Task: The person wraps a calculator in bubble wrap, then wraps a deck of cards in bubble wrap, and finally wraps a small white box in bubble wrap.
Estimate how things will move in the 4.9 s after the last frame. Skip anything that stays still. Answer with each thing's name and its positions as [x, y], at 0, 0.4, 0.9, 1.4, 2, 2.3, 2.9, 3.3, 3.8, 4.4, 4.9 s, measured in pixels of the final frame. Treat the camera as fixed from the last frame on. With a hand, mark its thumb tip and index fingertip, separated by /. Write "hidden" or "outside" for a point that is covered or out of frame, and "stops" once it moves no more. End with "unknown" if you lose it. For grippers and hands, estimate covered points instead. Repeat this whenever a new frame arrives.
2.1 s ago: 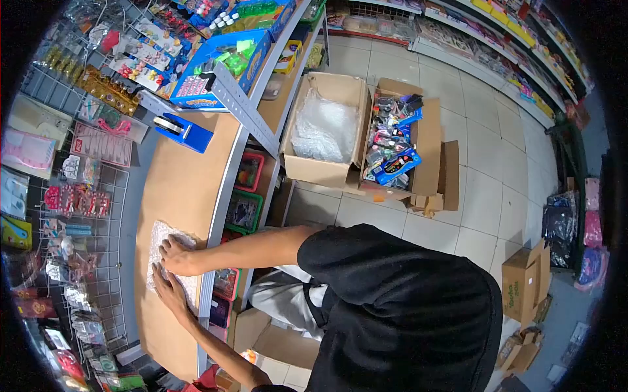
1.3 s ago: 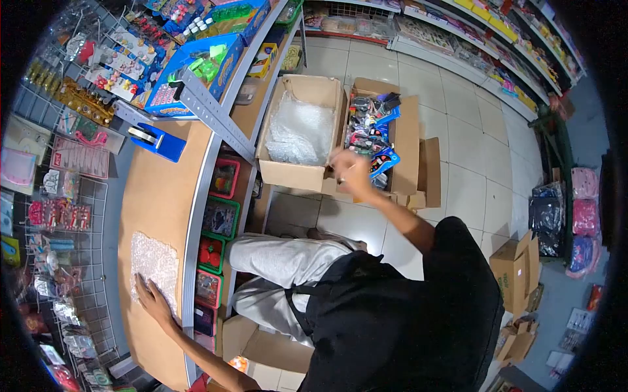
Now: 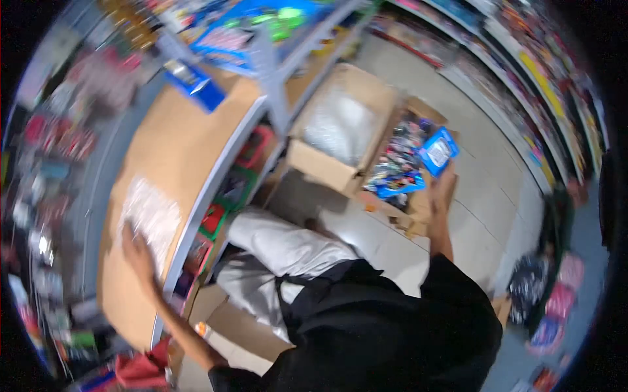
blue calculator box: [438, 151] [229, 188] [138, 237] [133, 245] [132, 241] [162, 212] [413, 144] [425, 149] [252, 180] [136, 285] [138, 277]
left hand: [138, 234]/[128, 222] [138, 257]/[123, 245] [149, 263]/[125, 252] [149, 264]/[127, 253] [150, 262]/[127, 251] [147, 260]/[129, 250] [145, 258]/[129, 247] [148, 252]/[134, 240] [250, 189]/[234, 184] [129, 287]/[133, 288] [133, 279]/[130, 283]
right hand: [448, 161]/[443, 154] [239, 168]/[239, 161] [130, 225]/[130, 209] [155, 250]/[128, 217] [157, 245]/[131, 214] [180, 233]/[168, 193] [399, 157]/[415, 152] [414, 160]/[429, 154] [264, 221]/[267, 191] [332, 123]/[339, 117] [344, 124]/[340, 115]

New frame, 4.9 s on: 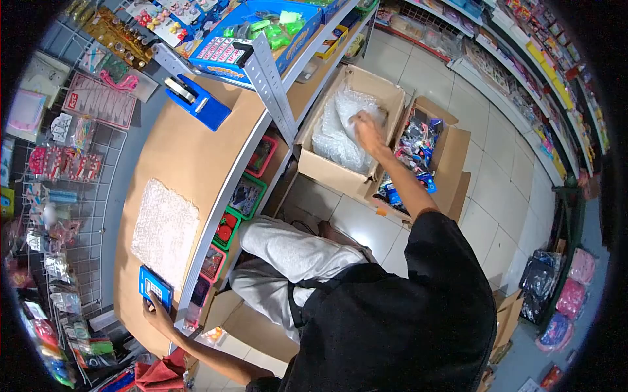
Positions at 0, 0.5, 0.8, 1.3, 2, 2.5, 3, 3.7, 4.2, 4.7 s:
large bubble wrap sheet: [353, 120] [352, 118] [359, 114] [356, 115] [370, 106] [361, 118] [355, 125] [352, 126] [365, 114] [356, 129]
left hand: [150, 292]/[147, 295] [157, 298]/[147, 300] [156, 299]/[150, 300] [156, 300]/[150, 301] [157, 301]/[152, 300] [157, 300]/[151, 301] [157, 301]/[151, 301] [249, 256]/[240, 254] [266, 249]/[261, 244] [374, 151]/[347, 138]
right hand: [353, 129]/[349, 120] [351, 119]/[353, 120] [371, 105]/[369, 107] [360, 104]/[358, 103] [397, 91]/[396, 94] [354, 127]/[361, 114] [332, 104]/[334, 98] [344, 84]/[343, 73] [389, 79]/[380, 79] [389, 108]/[377, 108]

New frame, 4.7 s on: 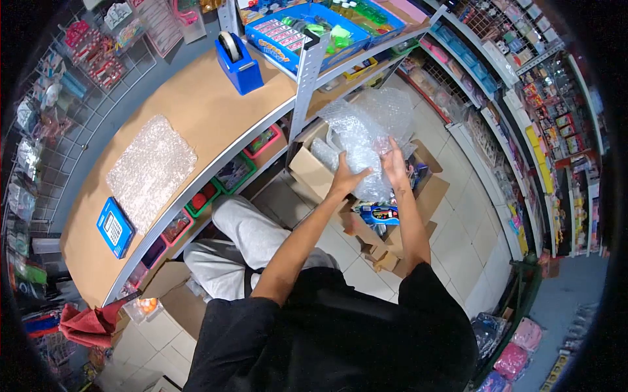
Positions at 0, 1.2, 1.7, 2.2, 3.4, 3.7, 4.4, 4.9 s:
blue calculator box: [115, 227] [115, 227] [115, 227] [115, 227] [112, 228] [112, 227] [118, 184] [144, 142]
small bubble wrap sheet: [151, 171] [151, 171] [151, 171] [146, 167] [117, 152] stops
large bubble wrap sheet: [357, 145] [350, 148] [165, 215] [128, 232] [104, 275] [108, 282] [113, 268] [127, 209]
left hand: [367, 168]/[346, 151] [291, 144]/[326, 137] [134, 231]/[130, 222] [105, 261]/[103, 257] [110, 308]/[101, 300] [112, 308]/[104, 308] [107, 293]/[89, 290] [115, 228]/[97, 221]
right hand: [391, 138]/[380, 135] [406, 173]/[392, 156] [209, 187]/[210, 191] [173, 166]/[172, 151] [109, 244]/[100, 205] [113, 254]/[101, 208] [119, 210]/[112, 165] [142, 167]/[141, 119]

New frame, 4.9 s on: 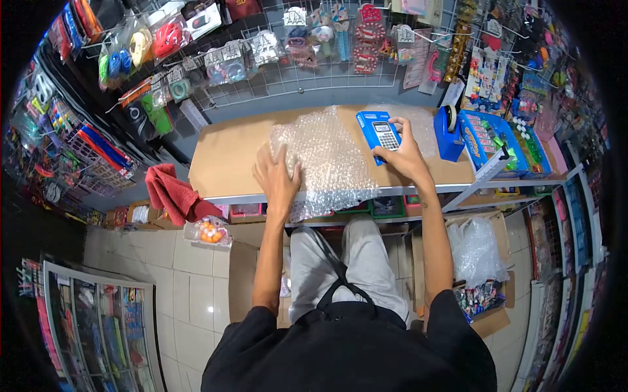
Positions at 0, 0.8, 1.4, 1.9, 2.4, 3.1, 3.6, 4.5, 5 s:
blue calculator box: [380, 135] [386, 155] [415, 151] [322, 150] [318, 164] [318, 157] [322, 155] [315, 157] [315, 155]
large bubble wrap sheet: [322, 162] [321, 158] [327, 144] [312, 171] [317, 173] [320, 163] [325, 164] [319, 160] [319, 160]
left hand: [298, 164]/[287, 146] [326, 213]/[335, 189] [272, 138]/[273, 143] [270, 158]/[267, 161] [269, 174]/[265, 176] [280, 175]/[278, 178] [278, 175]/[275, 180] [269, 162]/[266, 163] [269, 163]/[264, 163]
right hand: [374, 149]/[392, 121] [380, 169]/[394, 145] [410, 171]/[423, 151] [324, 174]/[332, 149] [314, 182]/[326, 165] [314, 174]/[328, 150] [312, 173]/[337, 145] [305, 175]/[330, 140] [312, 175]/[330, 145]

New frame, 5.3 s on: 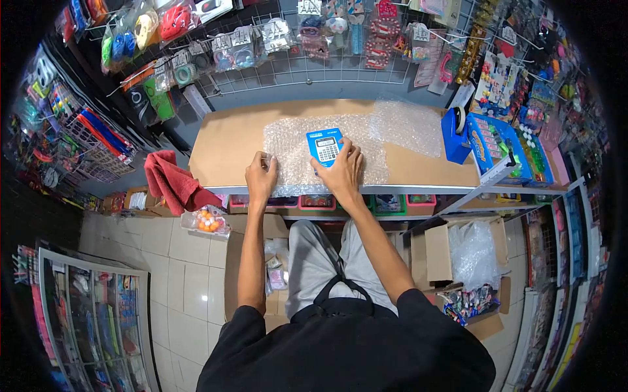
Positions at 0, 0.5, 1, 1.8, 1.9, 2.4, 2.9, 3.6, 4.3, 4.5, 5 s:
large bubble wrap sheet: [325, 152] [324, 152] [324, 153] [340, 146] [340, 147] [326, 149] [320, 147] [322, 150] [322, 147] stops
left hand: [273, 157]/[267, 159] [275, 160]/[271, 163] [272, 158]/[268, 161] [324, 140]/[324, 140] [319, 145]/[320, 143] [323, 162]/[325, 148] [313, 161]/[307, 145] [311, 189]/[322, 169] [318, 176]/[318, 169] [316, 171]/[314, 167] [314, 165]/[307, 161]
right hand: [314, 162]/[343, 140] [311, 162]/[339, 134] [308, 166]/[339, 139] [371, 146]/[382, 145] [370, 145]/[379, 147] [339, 140]/[345, 137] [319, 160]/[325, 154] [336, 200]/[327, 165] [342, 186]/[338, 171] [346, 180]/[343, 170] [346, 164]/[343, 158]

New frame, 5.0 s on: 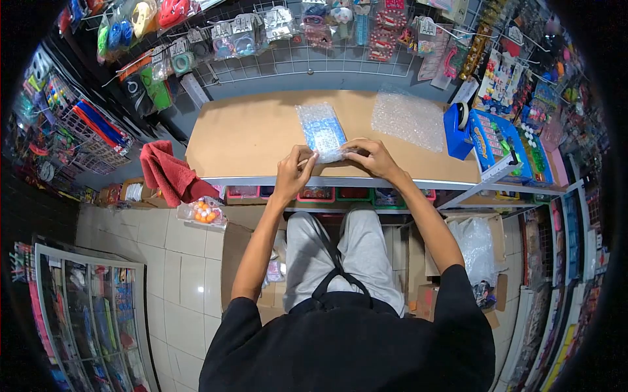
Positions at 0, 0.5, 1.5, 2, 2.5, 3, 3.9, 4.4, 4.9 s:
blue calculator box: [324, 138] [326, 140] [330, 141] [331, 143] [327, 139] [343, 142] [320, 128] [317, 137] [324, 139]
large bubble wrap sheet: [323, 134] [327, 140] [331, 143] [340, 141] [328, 139] [323, 146] [328, 140] [329, 143] [324, 145]
left hand: [315, 157]/[308, 153] [306, 154]/[301, 140] [324, 155]/[314, 138] [287, 153]/[293, 128] [315, 178]/[298, 150] [287, 151]/[293, 135] [306, 150]/[290, 130] [305, 153]/[290, 127] [327, 164]/[308, 123]
right hand: [348, 156]/[345, 150] [350, 155]/[349, 143] [350, 150]/[356, 129] [395, 136]/[406, 130] [318, 160]/[336, 120] [339, 157]/[357, 126] [320, 146]/[335, 114] [311, 150]/[331, 124] [367, 122]/[389, 112]

